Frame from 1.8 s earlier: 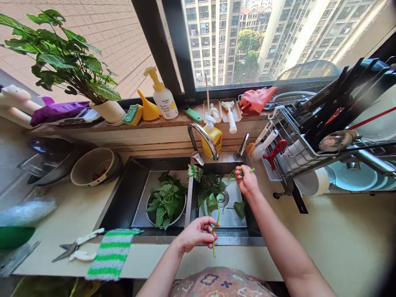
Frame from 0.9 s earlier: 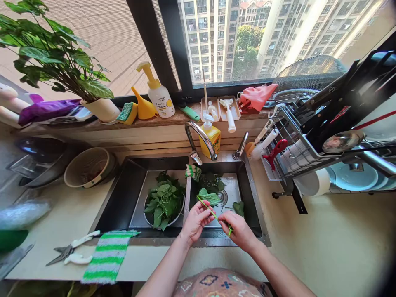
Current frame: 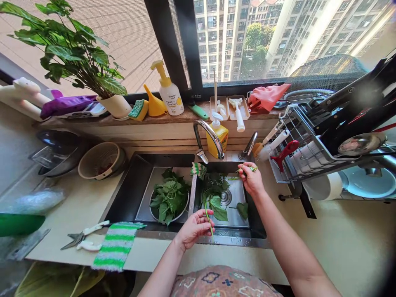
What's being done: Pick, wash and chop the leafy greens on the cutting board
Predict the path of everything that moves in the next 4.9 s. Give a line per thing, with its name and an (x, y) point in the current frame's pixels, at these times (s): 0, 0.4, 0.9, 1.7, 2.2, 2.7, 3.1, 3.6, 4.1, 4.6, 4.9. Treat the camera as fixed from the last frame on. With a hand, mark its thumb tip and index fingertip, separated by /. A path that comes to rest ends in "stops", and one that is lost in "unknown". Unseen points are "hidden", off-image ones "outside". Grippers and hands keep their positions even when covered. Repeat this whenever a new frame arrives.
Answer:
green leaf with long stalk: (213, 213) (208, 205) (219, 198) (201, 220) (219, 199) (221, 198) (205, 200) (167, 194) hidden hidden hidden
handful of green stem peelings: (243, 171) (228, 215) (228, 218) (234, 207) (232, 221) (230, 224) (244, 196) (225, 208) (229, 209) (234, 211) (237, 215)
left hand: (212, 225)/(212, 214) (216, 213)/(216, 211) (217, 210)/(216, 208) (222, 223)/(220, 218) (217, 213)/(215, 212) (220, 216)/(220, 213) (198, 219)/(198, 216) (172, 200)/(166, 196) (199, 203)/(200, 202) (224, 206)/(224, 211) (225, 209)/(223, 214)
right hand: (241, 166)/(243, 166) (218, 216)/(219, 217) (223, 217)/(221, 220) (228, 205)/(226, 207) (223, 220)/(221, 221) (223, 220)/(221, 223) (238, 191)/(240, 194) (218, 204)/(219, 207) unknown

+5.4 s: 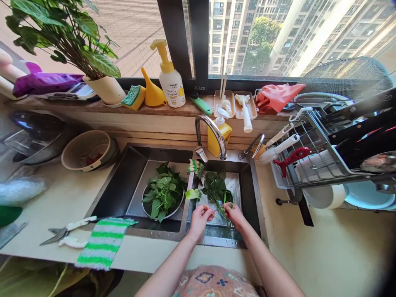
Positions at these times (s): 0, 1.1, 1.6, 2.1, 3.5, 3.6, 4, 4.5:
leafy green sprig: (216, 194) (209, 194) (209, 193) (205, 196) (206, 197) (205, 197) (211, 206) (215, 196)
left hand: (214, 208)/(210, 211) (215, 206)/(213, 211) (217, 205)/(215, 212) (213, 206)/(212, 212) (212, 207)/(210, 214) (210, 207)/(208, 214) (217, 217)/(215, 221) (193, 217)/(196, 218)
right hand: (221, 201)/(225, 207) (217, 210)/(218, 216) (219, 208)/(218, 215) (236, 196)/(232, 202) (217, 207)/(217, 210) unknown

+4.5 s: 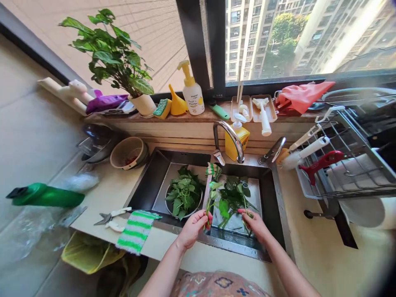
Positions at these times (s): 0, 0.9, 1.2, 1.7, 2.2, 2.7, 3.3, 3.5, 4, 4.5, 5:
handful of green stem peelings: (247, 219) (233, 217) (227, 221) (237, 220) (237, 230) (240, 228) (222, 241) (189, 263) (32, 263) hidden hidden
leafy green sprig: (231, 200) (228, 197) (226, 201) (229, 206) (222, 206) (227, 205) (204, 219) (169, 243) outside outside (27, 273)
left hand: (210, 216)/(213, 219) (188, 198)/(188, 197) (223, 206)/(223, 204) (223, 204)/(220, 201) (227, 211)/(223, 209) (234, 214)/(230, 210) (210, 238)/(211, 229) (177, 257)/(182, 243) outside outside (39, 281)/(50, 275)
right hand: (240, 213)/(236, 211) (226, 212)/(228, 218) (228, 220)/(224, 217) (228, 217)/(230, 222) (231, 225)/(229, 228) (235, 222)/(234, 226) (213, 243)/(216, 247) (179, 269)/(183, 272) (15, 268)/(28, 267) (79, 256)/(78, 253) (60, 283)/(66, 282)

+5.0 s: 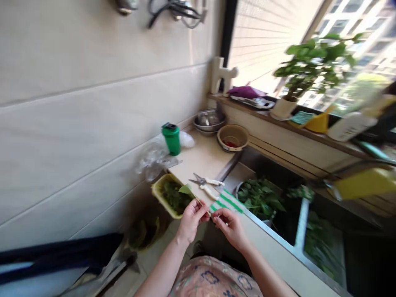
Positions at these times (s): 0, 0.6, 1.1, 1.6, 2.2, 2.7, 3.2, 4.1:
leafy green sprig: (189, 193) (341, 226) (346, 229) (347, 228) (361, 244) (291, 200) hidden hidden
bunch of leafy green stems: hidden hidden hidden hidden (364, 240) (364, 240) (359, 235) outside
left hand: (208, 207)/(205, 206) (389, 278)/(369, 265) (386, 261)/(363, 253) (384, 258)/(362, 251) (390, 278)/(369, 267) (305, 217)/(290, 210) (347, 247)/(340, 244) (352, 255)/(347, 260)
right hand: (215, 218)/(213, 220) (376, 288)/(377, 293) outside (380, 274)/(375, 274) (389, 265)/(390, 270) (351, 251)/(350, 253) (331, 242)/(335, 251) (359, 259)/(353, 267)

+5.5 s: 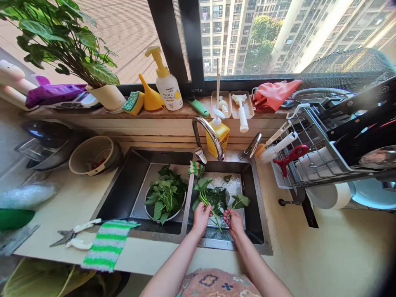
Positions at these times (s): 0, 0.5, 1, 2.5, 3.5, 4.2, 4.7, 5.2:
bunch of leafy green stems: (209, 198) (221, 194) (223, 200) (228, 190) (225, 201) (220, 204) (222, 203) (216, 206)
left hand: (214, 205)/(212, 206) (218, 212)/(219, 210) (220, 214)/(217, 210) (213, 195)/(213, 196) (214, 208)/(213, 210) (221, 211)/(217, 214) (218, 211)/(216, 209) (220, 213)/(219, 212)
right hand: (223, 208)/(222, 212) (219, 215)/(217, 218) (220, 215)/(220, 219) (230, 202)/(231, 207) (227, 206)/(227, 212) (221, 212)/(222, 222) (226, 212)/(221, 213) (220, 215)/(221, 225)

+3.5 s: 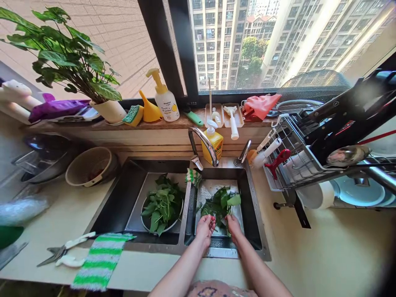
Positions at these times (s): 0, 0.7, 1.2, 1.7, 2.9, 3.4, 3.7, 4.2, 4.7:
bunch of leafy green stems: (221, 205) (216, 207) (218, 206) (212, 209) (214, 212) (215, 211) (209, 213) stops
left hand: (211, 215)/(211, 217) (218, 217)/(214, 221) (215, 217)/(213, 215) (217, 219)/(216, 218) (214, 225)/(213, 234) (213, 228)/(212, 234) (215, 220)/(215, 223) (215, 218)/(214, 221) (209, 217)/(208, 222)
right hand: (224, 212)/(224, 219) (218, 218)/(220, 229) (223, 218)/(219, 220) (217, 222)/(218, 232) (214, 228)/(217, 235) (218, 228)/(219, 233) (217, 226)/(218, 233) (217, 225)/(219, 230) (218, 222)/(222, 230)

